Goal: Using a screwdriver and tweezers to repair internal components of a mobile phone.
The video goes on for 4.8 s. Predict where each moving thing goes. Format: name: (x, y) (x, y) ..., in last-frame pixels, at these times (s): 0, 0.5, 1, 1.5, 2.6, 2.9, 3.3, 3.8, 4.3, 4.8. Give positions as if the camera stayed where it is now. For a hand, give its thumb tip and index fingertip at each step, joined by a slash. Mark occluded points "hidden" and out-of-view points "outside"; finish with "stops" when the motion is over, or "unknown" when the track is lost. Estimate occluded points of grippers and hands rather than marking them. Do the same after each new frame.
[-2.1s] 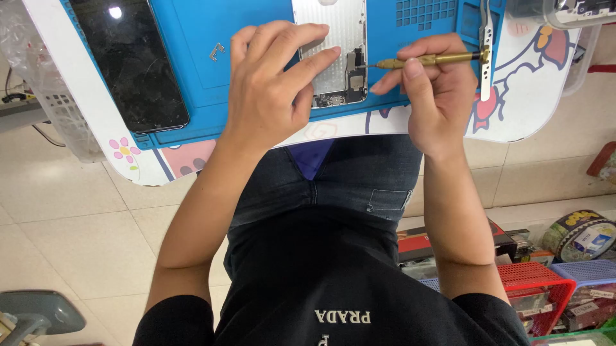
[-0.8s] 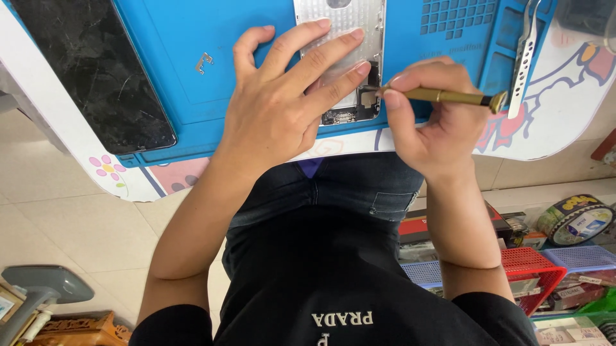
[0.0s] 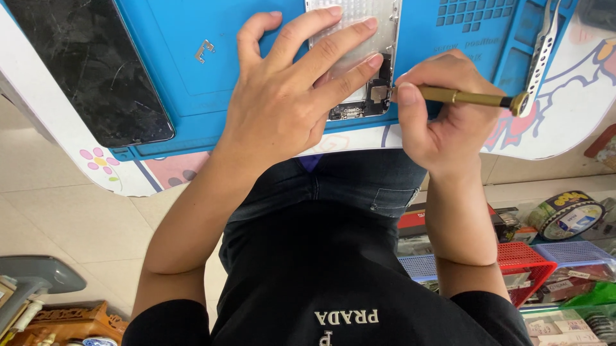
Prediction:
gold precision screwdriver: (450, 96) (445, 92) (441, 91) (418, 103) (412, 103) (410, 94) (418, 91) (417, 89) (406, 99) (389, 110)
left hand: (326, 79)/(377, 58) (331, 82)/(376, 58) (331, 83)/(375, 59) (333, 79)/(376, 59) (330, 81)/(374, 64) (329, 83)/(367, 70) (324, 82)/(366, 67) (322, 79)/(365, 67) (318, 82)/(361, 69) (318, 84)/(360, 74)
right hand: (404, 79)/(412, 80) (391, 76)/(407, 73) (387, 75)/(404, 79) (358, 87)/(391, 82) (358, 92)/(374, 83) (372, 82)/(455, 70) (376, 86)/(448, 80) (404, 102)/(424, 91) (397, 113)/(413, 109) (386, 111)/(410, 113)

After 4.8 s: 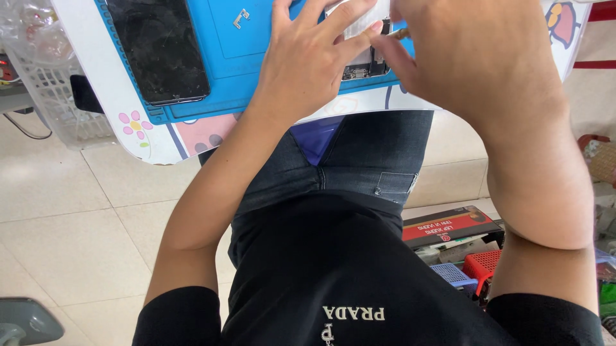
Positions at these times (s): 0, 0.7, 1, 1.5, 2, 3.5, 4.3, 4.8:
gold precision screwdriver: (402, 34) (402, 36) (399, 40) (423, 38) (487, 12) (462, 33) (463, 34) (477, 7)
left hand: (336, 42)/(372, 29) (342, 54)/(373, 25) (341, 54)/(374, 26) (340, 55)/(374, 26) (339, 77)/(373, 63) (342, 84)/(380, 67) (336, 81)/(380, 65) (341, 73)/(372, 55)
right hand: (400, 35)/(420, 32) (408, 38)/(422, 35) (402, 42)/(418, 36) (409, 43)/(418, 43) (493, 3)/(473, 13) (458, 30)/(445, 26) (457, 36)/(449, 24) (462, 40)/(450, 33)

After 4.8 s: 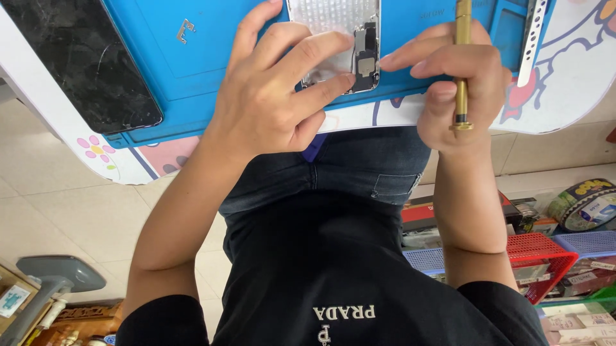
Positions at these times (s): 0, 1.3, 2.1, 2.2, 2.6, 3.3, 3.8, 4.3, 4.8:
gold precision screwdriver: (463, 43) (407, 40) (376, 52) (378, 51) (389, 43) (383, 61) (432, 40) (418, 95) (405, 93)
left hand: (306, 102)/(340, 84) (305, 93)/(340, 69) (333, 122)/(322, 101) (331, 121)/(320, 100) (317, 89)/(309, 78) (297, 65)/(280, 59) (310, 75)/(290, 68) (315, 74)/(299, 72) (323, 85)/(306, 71)
right hand: (436, 92)/(432, 66) (397, 76)/(393, 83) (335, 97)/(376, 81) (334, 94)/(376, 74) (348, 76)/(390, 66) (358, 91)/(383, 91) (446, 87)/(440, 2) (398, 88)/(394, 65) (376, 86)/(374, 70)

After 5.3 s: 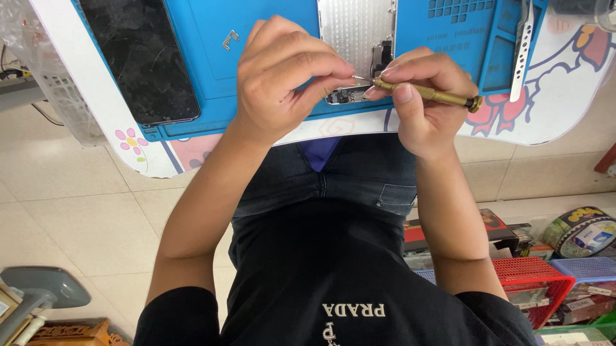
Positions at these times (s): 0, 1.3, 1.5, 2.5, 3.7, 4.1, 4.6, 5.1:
gold precision screwdriver: (424, 92) (453, 94) (447, 98) (434, 113) (406, 114) (413, 108) (406, 102) (401, 102)
left hand: (356, 83)/(346, 70) (348, 97)/(367, 89) (349, 94)/(363, 86) (344, 99)/(365, 87) (343, 105)/(366, 97) (345, 106)/(368, 98) (342, 106)/(362, 98) (342, 106)/(363, 98)
right hand: (399, 83)/(394, 74) (410, 85)/(410, 84) (408, 83)/(411, 89) (392, 86)/(403, 89) (378, 101)/(419, 100) (404, 96)/(424, 92) (394, 106)/(414, 97) (394, 101)/(421, 102)

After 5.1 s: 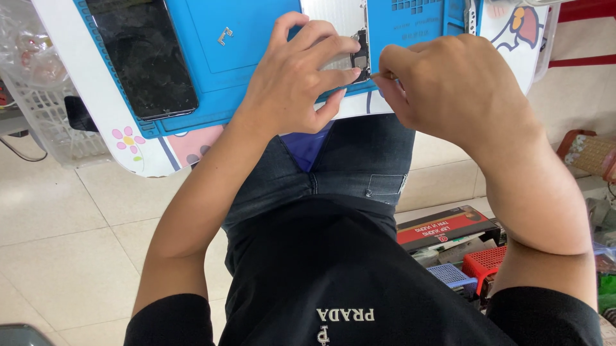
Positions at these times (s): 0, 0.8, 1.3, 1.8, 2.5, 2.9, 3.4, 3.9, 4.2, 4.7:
gold precision screwdriver: (385, 76) (401, 72) (438, 63) (436, 48) (435, 48) (459, 48) (460, 48) (490, 46) (484, 46) (485, 45)
right hand: (380, 76)/(403, 74) (384, 73)/(394, 75) (421, 53)/(425, 50) (445, 37)/(428, 44) (435, 36)/(425, 42) (467, 37)/(448, 45) (471, 38)/(454, 40) (514, 40)/(487, 43) (506, 42)/(482, 44) (508, 41)/(483, 43)

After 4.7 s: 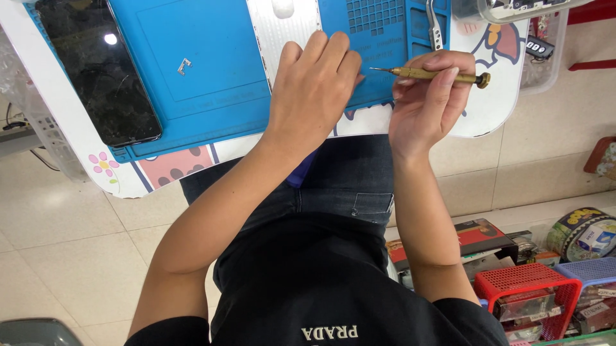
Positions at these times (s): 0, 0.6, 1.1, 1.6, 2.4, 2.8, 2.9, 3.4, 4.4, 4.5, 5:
gold precision screwdriver: (431, 74) (407, 76) (406, 74) (356, 69) (349, 67) stops
left hand: (359, 77)/(347, 65) (297, 94)/(311, 87) (300, 102)/(307, 99) (293, 100)/(275, 71) (288, 89)/(275, 83) stops
right hand: (453, 71)/(431, 71) (410, 69)/(399, 70) (403, 66)/(396, 67) (359, 55)/(353, 61) (349, 61)/(347, 61) (346, 64)/(346, 61) (346, 65)/(345, 63) (342, 66)/(343, 64) stops

